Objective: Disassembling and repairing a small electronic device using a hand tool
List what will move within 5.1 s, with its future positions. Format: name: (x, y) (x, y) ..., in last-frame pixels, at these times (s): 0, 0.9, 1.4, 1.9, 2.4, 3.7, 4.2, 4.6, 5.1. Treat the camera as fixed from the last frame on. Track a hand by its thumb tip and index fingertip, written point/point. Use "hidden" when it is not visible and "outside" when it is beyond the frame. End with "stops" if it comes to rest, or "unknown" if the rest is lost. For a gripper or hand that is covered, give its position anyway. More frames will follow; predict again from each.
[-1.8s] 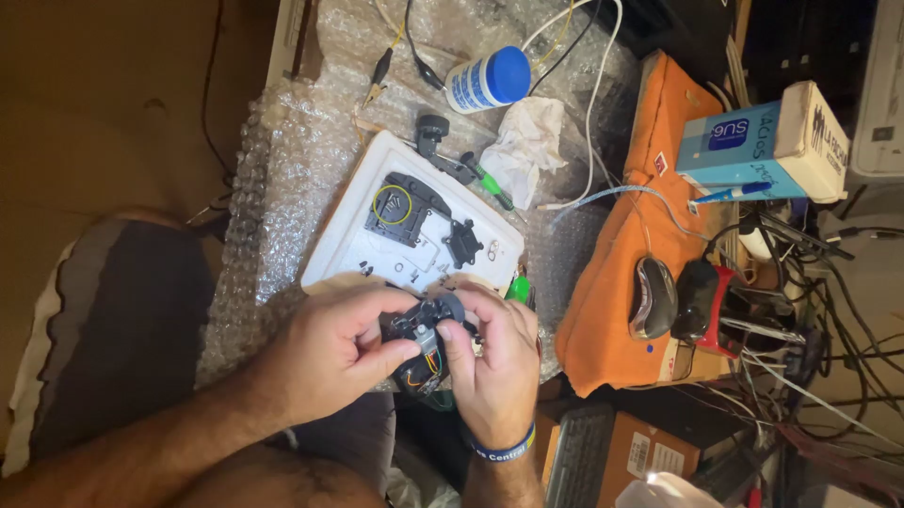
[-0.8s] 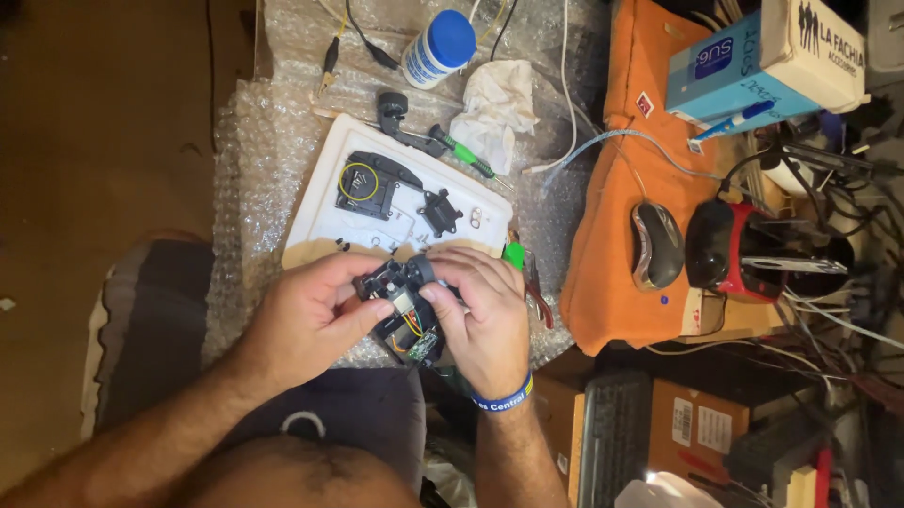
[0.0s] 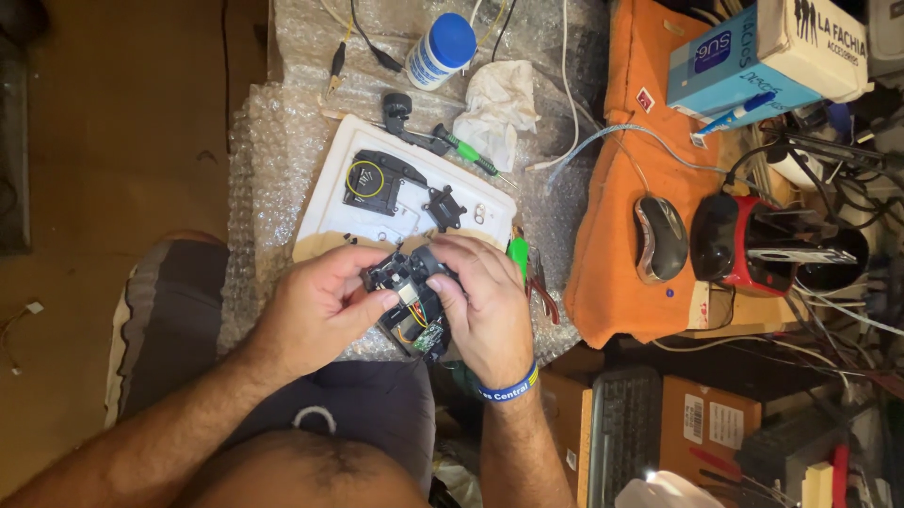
black toy car chassis with motor and circuit board: (411, 302) (409, 306) (412, 302) (412, 300) (407, 299) (401, 314) (410, 305) (403, 295) (400, 287)
small black toy wheel: (397, 104) (397, 104) (397, 104) (397, 104) (397, 104) (467, 302) (449, 368) (396, 340) (369, 320)
left hand: (389, 296)/(394, 258) (362, 274)/(391, 255) (360, 276)/(388, 259) (366, 276)/(392, 255) (361, 272)/(389, 253) (352, 280)/(379, 267) (370, 274)/(398, 258) (368, 271)/(393, 258) (364, 269)/(389, 257)
right hand: (427, 276)/(428, 248) (439, 287)/(435, 253) (490, 289)/(487, 256) (508, 275)/(512, 249) (468, 175)/(451, 150) (486, 324)/(476, 317) (464, 382)/(453, 362) (398, 350)/(405, 328) (362, 324)/(377, 315)

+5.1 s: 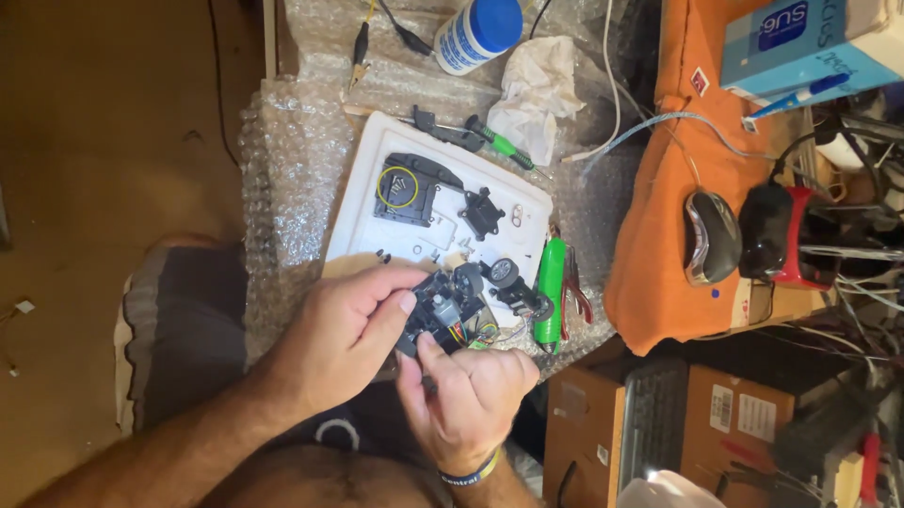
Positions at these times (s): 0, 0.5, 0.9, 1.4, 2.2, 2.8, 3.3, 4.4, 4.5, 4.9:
black toy car chassis with motor and circuit board: (446, 313) (446, 313) (445, 310) (448, 313) (445, 313) (442, 312) (441, 308) (452, 323) (455, 326) (463, 332)
small black toy wheel: (410, 344) (412, 343) (406, 352) (417, 377) (414, 380) (407, 344) (410, 337) hidden hidden hidden
left hand: (407, 296)/(431, 279) (407, 296)/(427, 281) (407, 295)/(425, 279) (408, 295)/(426, 281) (406, 298)/(425, 284) (405, 293)/(424, 282) (406, 293)/(423, 284) stops
right hand: (406, 354)/(422, 345) (404, 350)/(424, 343) (406, 369)/(418, 358) (422, 393)/(431, 387) (420, 387)/(427, 373) (407, 349)/(424, 340) (410, 336)/(429, 331) (396, 365)/(468, 330) (411, 387)/(490, 347) (445, 382)/(524, 339)

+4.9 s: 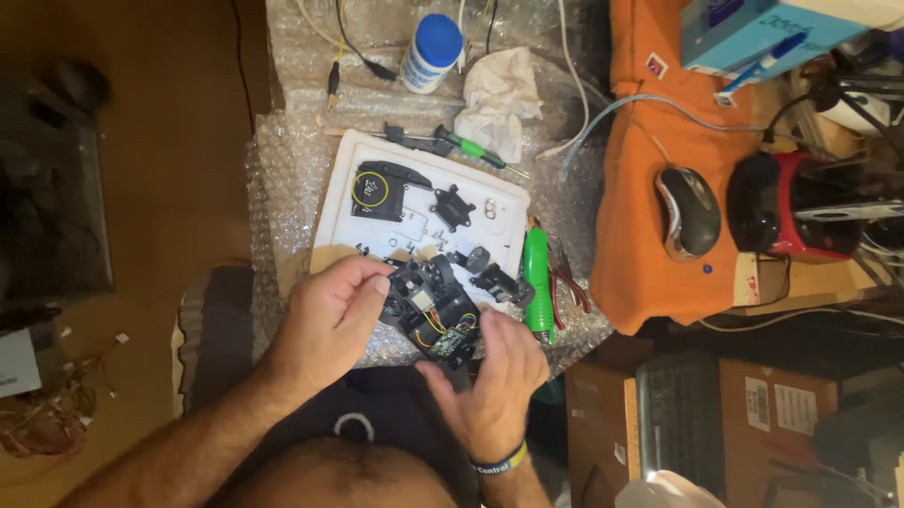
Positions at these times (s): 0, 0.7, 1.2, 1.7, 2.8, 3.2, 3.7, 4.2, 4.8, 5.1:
black toy car chassis with motor and circuit board: (431, 310) (434, 305) (426, 293) (432, 282) (430, 280) (424, 276) (424, 275) (425, 279) stops
left hand: (380, 280)/(391, 275) (378, 271)/(390, 271) (399, 337)/(392, 241) (408, 314)/(408, 220) (399, 282)/(398, 244) (403, 282)/(399, 245) (403, 280)/(400, 248) (401, 286)/(400, 252) (402, 288)/(399, 253) (400, 294)/(391, 254)
right hand: (421, 360)/(490, 315) (422, 364)/(494, 294) (417, 359)/(489, 288) (409, 353)/(495, 278) (406, 365)/(470, 291) (434, 371)/(484, 290) (519, 215)/(516, 188) (453, 144)/(440, 129) (531, 174)/(518, 155) (575, 273)/(573, 256)

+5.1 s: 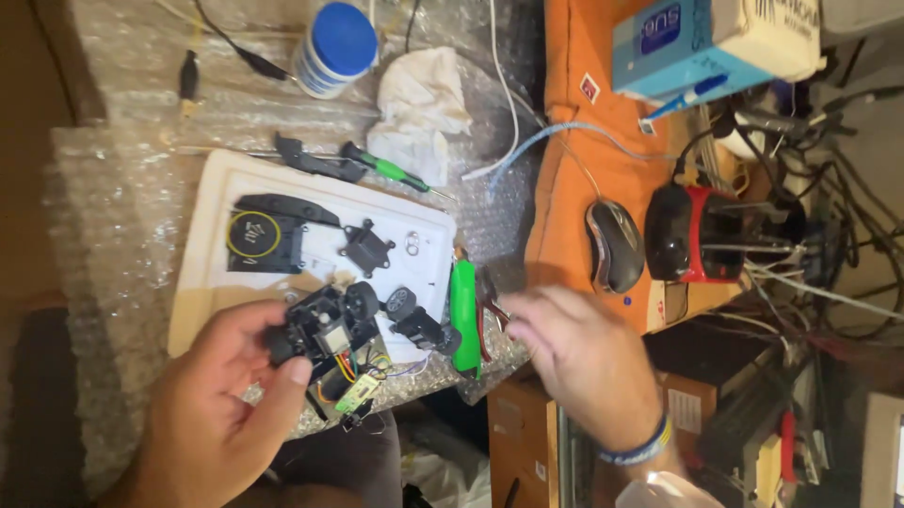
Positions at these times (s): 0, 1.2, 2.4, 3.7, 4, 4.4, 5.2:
black toy car chassis with motor and circuit board: (336, 350) (327, 356) (346, 374) (290, 401) (298, 396) (312, 369) (332, 395)
small black toy wheel: (280, 346) (280, 355) (293, 401) (223, 427) (228, 421) (250, 386) (263, 417)
black axle assembly with two wheels: (420, 323) (420, 323) (420, 323) (427, 313) (438, 322) (422, 311) (424, 315)
left hand: (303, 370)/(288, 314) (295, 378)/(297, 328) (326, 418)/(308, 353) (231, 425)/(264, 383) (267, 441)/(243, 376) (272, 398)/(253, 350) (294, 426)/(278, 375)
right hand: (510, 329)/(506, 306) (404, 241)/(400, 211) (428, 408)/(430, 378) (413, 330)/(433, 285) (428, 341)/(462, 308) (425, 340)/(454, 304) (407, 416)/(382, 417)

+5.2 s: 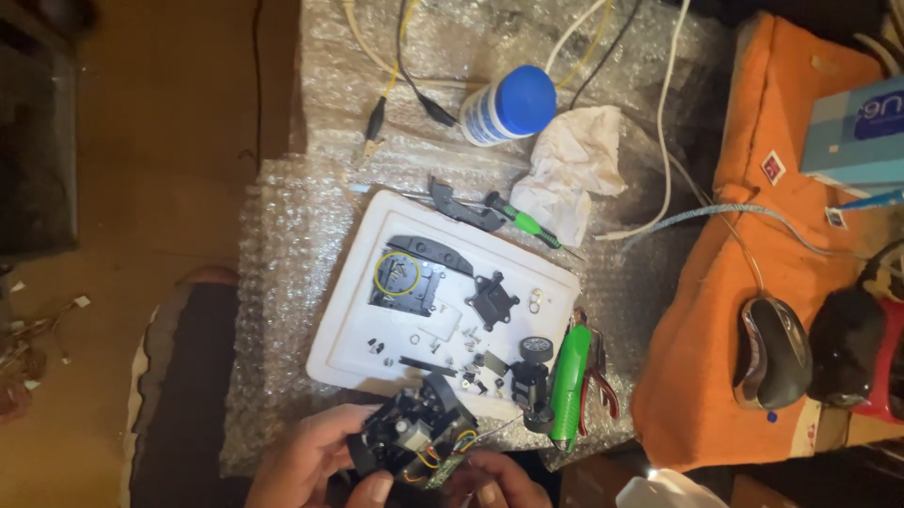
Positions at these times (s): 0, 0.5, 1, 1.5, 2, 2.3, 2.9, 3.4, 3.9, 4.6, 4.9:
black toy car chassis with motor and circuit board: (421, 437) (386, 443) (407, 431) (401, 431) (400, 434) (398, 435) (399, 434) (397, 440) (402, 436) stops
small black toy wheel: (362, 453) (324, 462) (349, 428) (346, 419) (346, 423) (346, 427) (347, 428) (344, 433) (347, 427) (356, 430) (357, 428)
thin black plastic link bar: (428, 367) (428, 367) hidden hidden hidden hidden hidden hidden (461, 342) (395, 412) (392, 415)
left hand: (389, 472)/(380, 411) (346, 480)/(327, 429) (368, 456)/(360, 400) (366, 445)/(358, 394) (364, 449)/(361, 396) (361, 455)/(358, 400) (364, 454)/(359, 400) (363, 459)/(360, 407) (367, 456)/(363, 399) (373, 456)/(368, 403) (374, 453)/(370, 398)
right hand: (487, 476)/(459, 465) (478, 483)/(460, 458) (443, 402)/(440, 382) (443, 380)/(436, 365) (432, 379)/(436, 364) (440, 388)/(438, 370) (439, 391)/(433, 369) (432, 391)/(451, 380) (486, 368)/(485, 371) (426, 416)/(417, 400) (422, 419)/(420, 400)

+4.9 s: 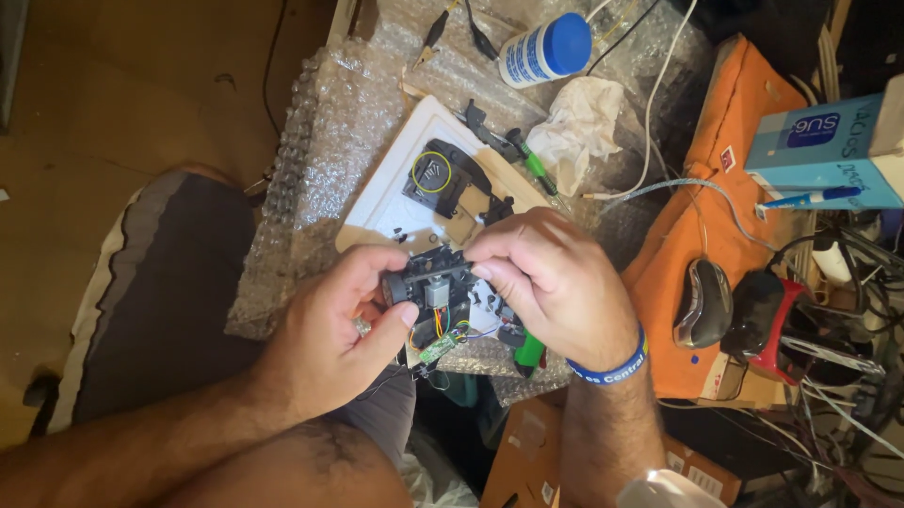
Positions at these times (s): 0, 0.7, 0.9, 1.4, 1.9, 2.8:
black toy car chassis with motor and circuit board: (436, 305) (430, 305) (431, 304) (423, 320) (394, 341) (409, 339)
small black toy wheel: (394, 289) (388, 287) (386, 286) (374, 316) (343, 347) (360, 345)
thin black plastic link bar: (438, 272) (453, 297) (462, 298) (521, 254) (532, 261) (476, 262)
left hand: (406, 313)/(409, 266) (399, 311)/(403, 268) (399, 310)/(402, 268) (389, 343)/(382, 293) (364, 362)/(343, 318) (379, 365)/(369, 323)
right hand: (477, 263)/(471, 255) (494, 280)/(484, 274) (499, 287)/(501, 285) (565, 262)/(569, 261) (584, 274)/(591, 271) (528, 257)/(530, 256)

